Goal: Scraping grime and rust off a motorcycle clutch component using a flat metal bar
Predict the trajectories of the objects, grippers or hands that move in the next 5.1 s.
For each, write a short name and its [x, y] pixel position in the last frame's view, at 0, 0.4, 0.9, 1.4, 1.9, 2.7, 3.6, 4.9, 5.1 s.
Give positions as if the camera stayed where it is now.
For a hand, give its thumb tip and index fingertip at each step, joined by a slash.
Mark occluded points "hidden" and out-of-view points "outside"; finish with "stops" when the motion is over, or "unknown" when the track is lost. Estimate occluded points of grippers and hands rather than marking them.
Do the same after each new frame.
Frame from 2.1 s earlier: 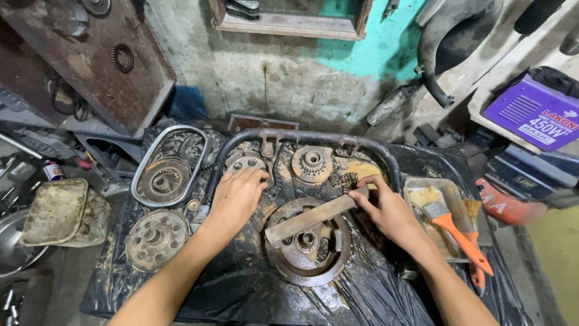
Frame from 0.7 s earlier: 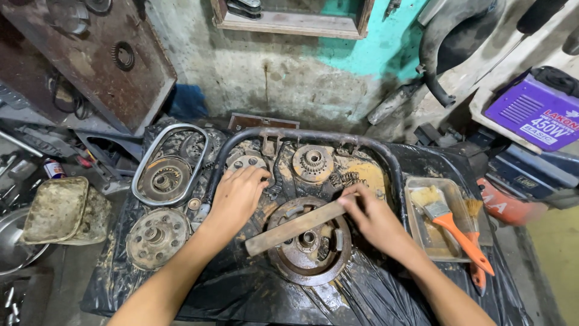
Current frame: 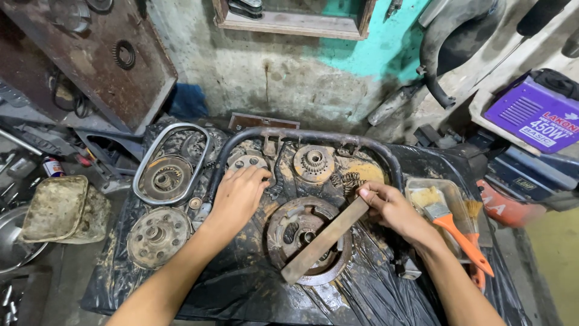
flat metal bar: [327, 238] [330, 234] [319, 246] [313, 258] [318, 247] [325, 237] [324, 234] [314, 251] [328, 238]
right hand: [361, 191]/[359, 200] [366, 189]/[360, 192] [344, 199]/[343, 197] [341, 208]/[339, 207] [346, 204]/[343, 199] [352, 200]/[349, 195] [355, 195]/[353, 190] [343, 210]/[340, 203] [354, 196]/[354, 186]

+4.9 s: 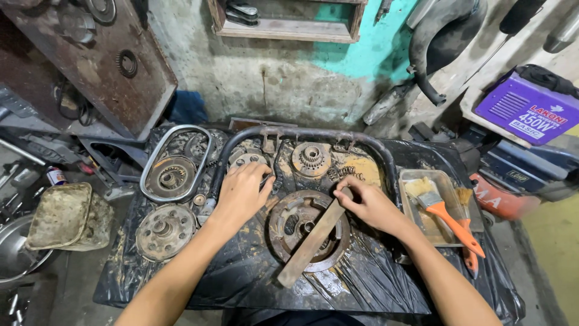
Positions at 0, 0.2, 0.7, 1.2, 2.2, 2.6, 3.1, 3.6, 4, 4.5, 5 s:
flat metal bar: [314, 239] [326, 226] [319, 231] [317, 236] [335, 221] [330, 229] [331, 227] [332, 224] [322, 241] [339, 216] [325, 233]
right hand: [339, 199]/[337, 193] [349, 186]/[350, 177] [344, 193]/[343, 185] [341, 194]/[342, 187] [355, 180]/[356, 173] [346, 188]/[349, 177] [346, 186]/[349, 176] [350, 184]/[353, 172] [339, 191]/[335, 184] [359, 178]/[359, 163] [344, 199]/[344, 180]

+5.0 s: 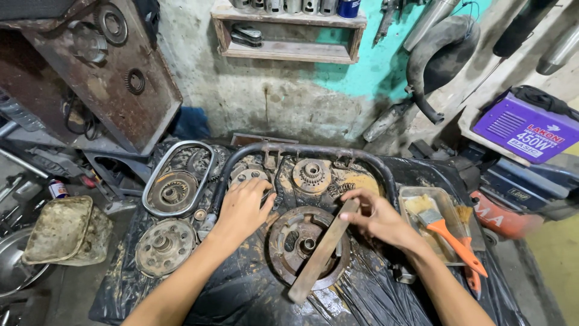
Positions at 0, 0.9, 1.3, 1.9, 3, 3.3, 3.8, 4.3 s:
flat metal bar: [325, 251] [328, 248] [333, 238] [320, 256] [317, 261] [325, 246] [325, 245] [328, 241]
right hand: [344, 216]/[344, 197] [345, 206]/[340, 194] [354, 201]/[352, 184] [336, 215]/[331, 197] [335, 219]/[331, 199] [345, 206]/[342, 188] [346, 209]/[344, 191] [350, 205]/[348, 187]

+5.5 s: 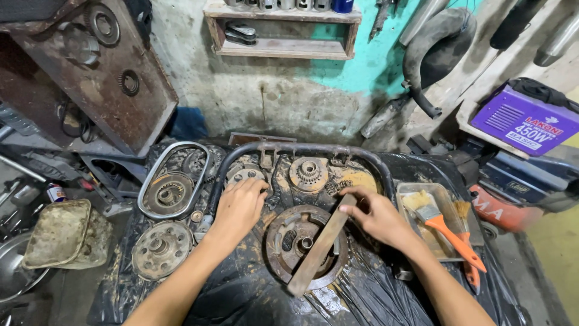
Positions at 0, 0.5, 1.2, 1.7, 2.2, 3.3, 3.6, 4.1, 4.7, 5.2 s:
flat metal bar: [322, 245] [324, 242] [319, 250] [316, 257] [314, 262] [322, 245] [312, 264] [313, 262] [323, 242] [323, 243]
right hand: [340, 209]/[336, 191] [344, 206]/[342, 188] [338, 210]/[335, 193] [334, 215]/[329, 196] [330, 218]/[325, 199] [340, 210]/[337, 192] [330, 221]/[326, 203] [332, 219]/[327, 201] [344, 206]/[342, 189] [345, 207]/[342, 189]

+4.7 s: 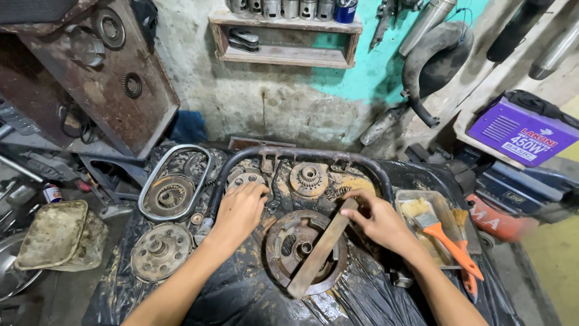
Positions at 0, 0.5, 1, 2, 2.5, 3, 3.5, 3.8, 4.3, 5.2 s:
flat metal bar: [323, 248] [322, 249] [323, 246] [323, 249] [323, 247] [322, 249] [319, 253] [316, 258] [315, 262] [310, 273]
right hand: [345, 213]/[343, 195] [345, 213]/[343, 195] [344, 213]/[342, 195] [345, 214]/[344, 197] [347, 213]/[345, 195] [345, 214]/[343, 195] [342, 218]/[340, 200] [338, 223]/[334, 207] [337, 224]/[332, 208] [331, 232]/[326, 212]

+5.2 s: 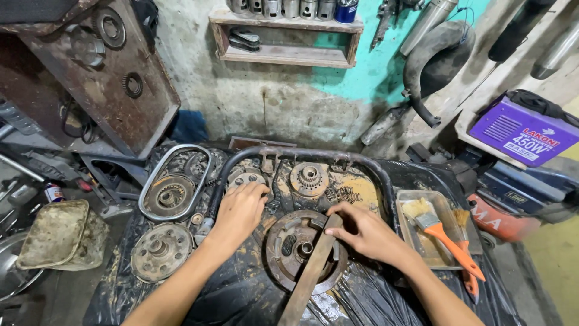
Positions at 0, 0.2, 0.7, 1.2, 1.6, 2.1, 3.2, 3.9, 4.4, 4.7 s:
flat metal bar: [310, 273] [323, 245] [318, 250] [317, 256] [314, 266] [315, 262] [314, 263] [323, 249] [321, 250] [310, 269]
right hand: [331, 231]/[326, 212] [346, 212]/[345, 192] [344, 216]/[341, 200] [344, 222]/[345, 206] [338, 228]/[343, 212] [338, 228]/[344, 211] [340, 230]/[342, 212] [349, 219]/[355, 203] [345, 217]/[352, 201] [335, 233]/[339, 216]

